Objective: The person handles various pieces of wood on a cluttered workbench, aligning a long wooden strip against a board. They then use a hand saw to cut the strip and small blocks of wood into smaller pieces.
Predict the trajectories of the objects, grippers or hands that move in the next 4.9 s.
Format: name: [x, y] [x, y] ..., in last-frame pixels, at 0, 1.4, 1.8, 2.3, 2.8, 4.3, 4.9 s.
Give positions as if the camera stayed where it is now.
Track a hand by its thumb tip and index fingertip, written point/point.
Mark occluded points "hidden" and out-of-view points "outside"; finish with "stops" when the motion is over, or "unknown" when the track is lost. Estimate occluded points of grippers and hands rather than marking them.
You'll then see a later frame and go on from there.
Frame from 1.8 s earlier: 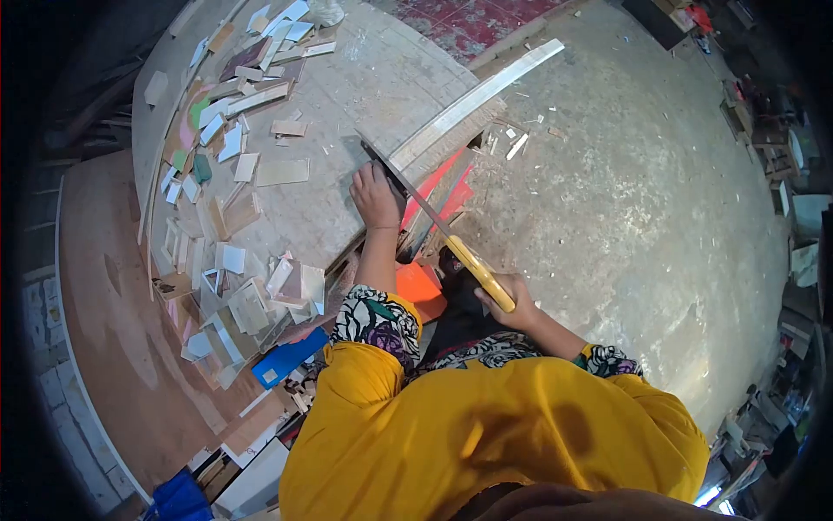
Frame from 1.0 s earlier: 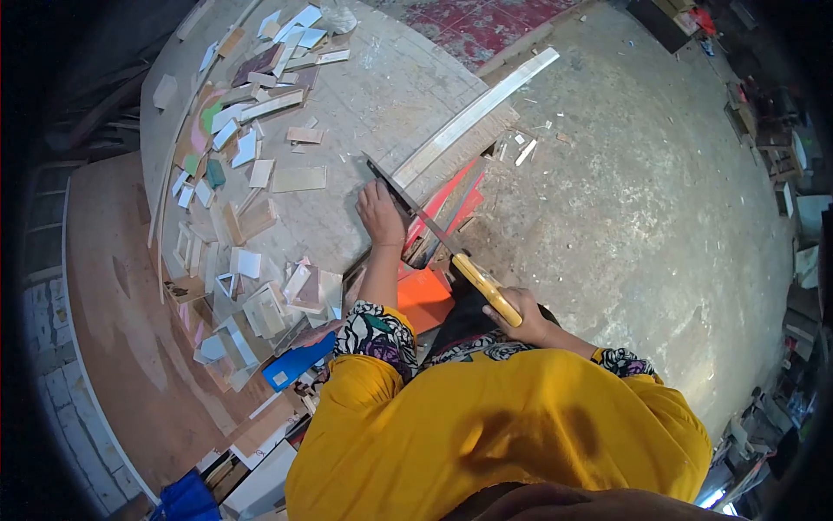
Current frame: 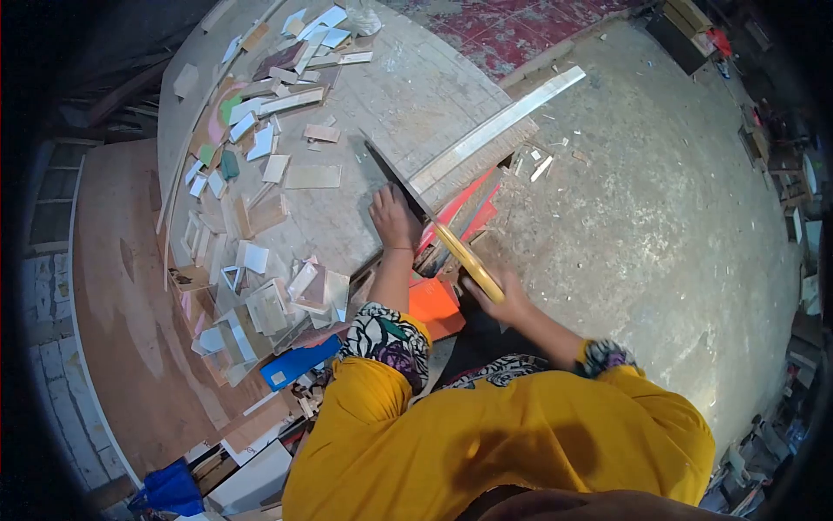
hand saw with yellow handle: [432, 220] [464, 250] [462, 248] [485, 247] [512, 223] [374, 89] [374, 89]
long pale wooden strip: [492, 126] [484, 119] [483, 117] [486, 105] stops
small wooden block: hidden hidden hidden hidden [385, 184] [374, 74] [370, 74]
left hand: [403, 203]/[397, 187] [402, 198]/[395, 184] [400, 195]/[392, 183] [410, 198]/[400, 182] [359, 172]/[372, 163] [381, 84]/[350, 52] [329, 109]/[328, 99]
right hand: [468, 281]/[472, 279] [493, 304]/[494, 296] [494, 308]/[501, 307] [530, 308]/[532, 308] [552, 294]/[562, 294] [377, 82]/[378, 86] [396, 60]/[397, 70]

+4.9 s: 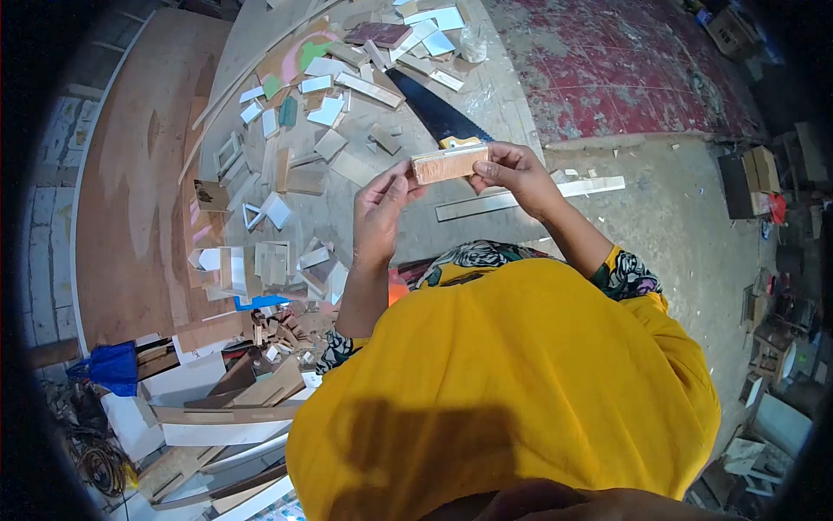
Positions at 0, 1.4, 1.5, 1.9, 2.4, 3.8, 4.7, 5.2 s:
small wooden block: [450, 163] [455, 228] [456, 232] [468, 232] [472, 226] [451, 207] [450, 206] [458, 204]
left hand: [404, 180]/[406, 159] [445, 223]/[445, 225] [447, 230]/[448, 231] [446, 229]/[452, 228] [453, 243]/[456, 238] [436, 218]/[434, 210] [439, 219]/[438, 214] [433, 208]/[437, 205]
right hand: [476, 165]/[473, 168] [479, 241]/[474, 220] [479, 243]/[474, 225] [485, 246]/[480, 223] [488, 233]/[485, 221] [472, 206]/[464, 196] [472, 205]/[463, 196] [476, 215]/[466, 195]

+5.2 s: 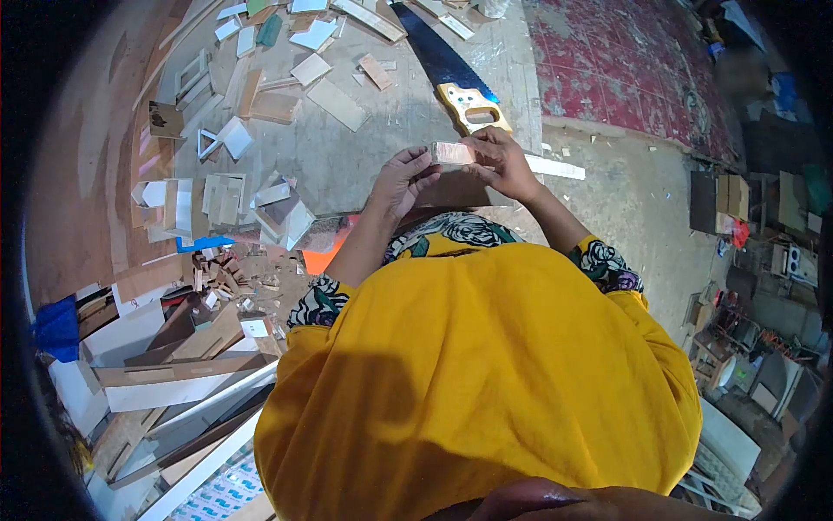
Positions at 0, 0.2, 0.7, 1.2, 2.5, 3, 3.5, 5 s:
long pale wooden strip: [528, 163] [529, 163] [530, 167] [530, 169] [576, 174] [602, 144] [554, 93] [555, 97]
small wooden block: [453, 154] [453, 154] [452, 156] [453, 159] [441, 171] [420, 154] [438, 141] [464, 198]
left hand: [425, 153]/[429, 151] [423, 153]/[429, 152] [424, 152]/[434, 145] [424, 155]/[436, 147] [412, 173]/[413, 151] [391, 158]/[400, 145] [409, 153]/[415, 132] [454, 189]/[479, 183]
right hand: [470, 169]/[465, 145] [469, 171]/[463, 145] [468, 174]/[464, 145] [468, 178]/[464, 149] [482, 189]/[475, 155] [502, 173]/[516, 133] [477, 145]/[471, 126] [472, 205]/[461, 169]

